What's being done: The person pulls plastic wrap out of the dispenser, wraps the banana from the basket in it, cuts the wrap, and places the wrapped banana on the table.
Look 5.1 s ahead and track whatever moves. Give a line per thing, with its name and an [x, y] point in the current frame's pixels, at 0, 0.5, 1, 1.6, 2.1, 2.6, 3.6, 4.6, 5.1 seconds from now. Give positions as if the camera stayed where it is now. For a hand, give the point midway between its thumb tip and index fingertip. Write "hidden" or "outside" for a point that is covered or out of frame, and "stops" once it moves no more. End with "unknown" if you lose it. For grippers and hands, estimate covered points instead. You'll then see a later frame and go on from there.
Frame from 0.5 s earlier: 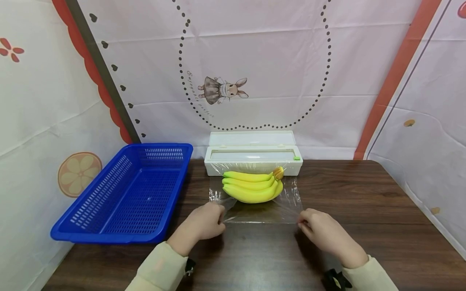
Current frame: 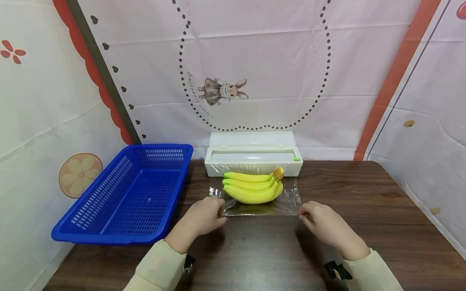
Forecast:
clear plastic wrap sheet: [257, 205] [257, 201] [257, 195] [257, 191] [256, 189] stops
left hand: [219, 219] [223, 209] [224, 197] [222, 190] [221, 186] [222, 183] [219, 189] [221, 190] [220, 182]
right hand: [298, 218] [298, 208] [296, 198] [290, 188] [287, 185] stops

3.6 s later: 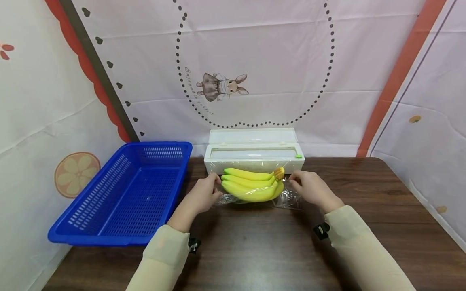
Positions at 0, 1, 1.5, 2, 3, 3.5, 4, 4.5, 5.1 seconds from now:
left hand: [218, 189] [221, 189] [219, 181] [221, 179] [218, 178] [219, 181] [219, 182] [219, 182] [222, 175]

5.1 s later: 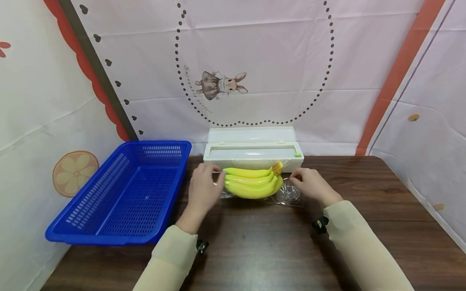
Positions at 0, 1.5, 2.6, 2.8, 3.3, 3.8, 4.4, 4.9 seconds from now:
left hand: [221, 174] [253, 193] [249, 191] [248, 190] [248, 189] [247, 185] stops
right hand: [289, 181] [289, 176] [260, 195] [261, 196] [259, 194] [257, 191] stops

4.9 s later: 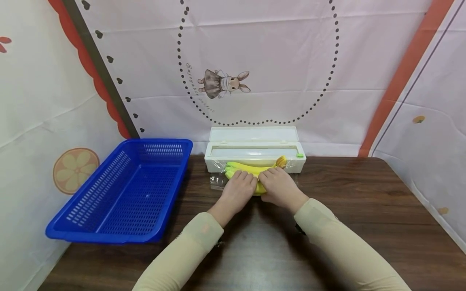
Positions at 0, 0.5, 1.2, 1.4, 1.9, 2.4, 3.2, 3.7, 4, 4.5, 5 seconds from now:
bunch of yellow bananas: [256, 178] [255, 180] [256, 183] [256, 184] [257, 187] [257, 191] [258, 196] stops
clear plastic wrap sheet: [256, 176] [256, 177] [256, 179] [256, 180] [257, 183] [257, 186] [258, 189] [258, 191] [258, 189] stops
left hand: [249, 183] [249, 183] [251, 189] [251, 191] [252, 193] [253, 195] [254, 198] [253, 199] [254, 201] [253, 200] [257, 195]
right hand: [260, 190] [257, 189] [259, 190] [259, 191] [257, 193] [258, 195] [260, 199] [261, 199] [259, 198] [258, 194] [257, 194]

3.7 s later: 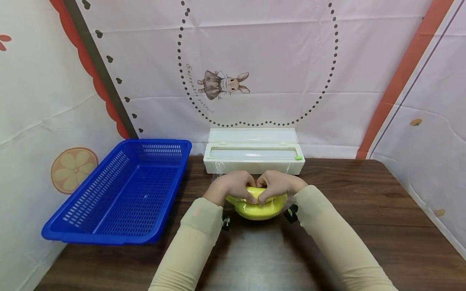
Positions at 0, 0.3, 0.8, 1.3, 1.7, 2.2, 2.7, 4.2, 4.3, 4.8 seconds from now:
bunch of yellow bananas: [257, 200] [257, 200] [256, 199] [257, 198] [256, 198] [256, 196] [256, 194] [255, 190] stops
clear plastic wrap sheet: [257, 192] [257, 190] [256, 188] [255, 188] [256, 189] [256, 189] [255, 187] [255, 182] stops
left hand: [252, 200] [253, 202] [252, 201] [256, 196] [254, 200] [252, 199] [252, 198] [252, 186] [252, 187] [245, 188]
right hand: [260, 200] [258, 199] [257, 195] [256, 195] [254, 195] [254, 192] [253, 188] [259, 190] stops

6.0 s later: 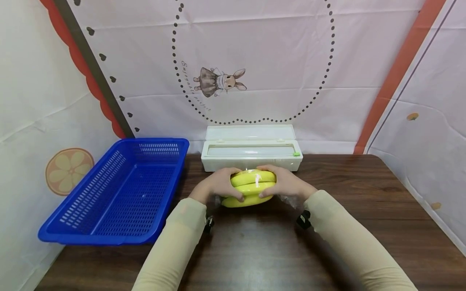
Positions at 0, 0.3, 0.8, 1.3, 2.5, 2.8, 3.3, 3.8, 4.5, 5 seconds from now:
bunch of yellow bananas: [251, 188] [251, 188] [252, 189] [252, 188] [254, 180] [255, 179] [255, 176] [255, 176] [255, 180] [255, 185]
left hand: [242, 188] [242, 189] [241, 191] [241, 179] [252, 180] [251, 177] [248, 175] [249, 175] [249, 179] [249, 184]
right hand: [255, 181] [255, 181] [257, 185] [259, 185] [257, 170] [257, 170] [257, 175] [255, 176] [256, 180] [257, 186]

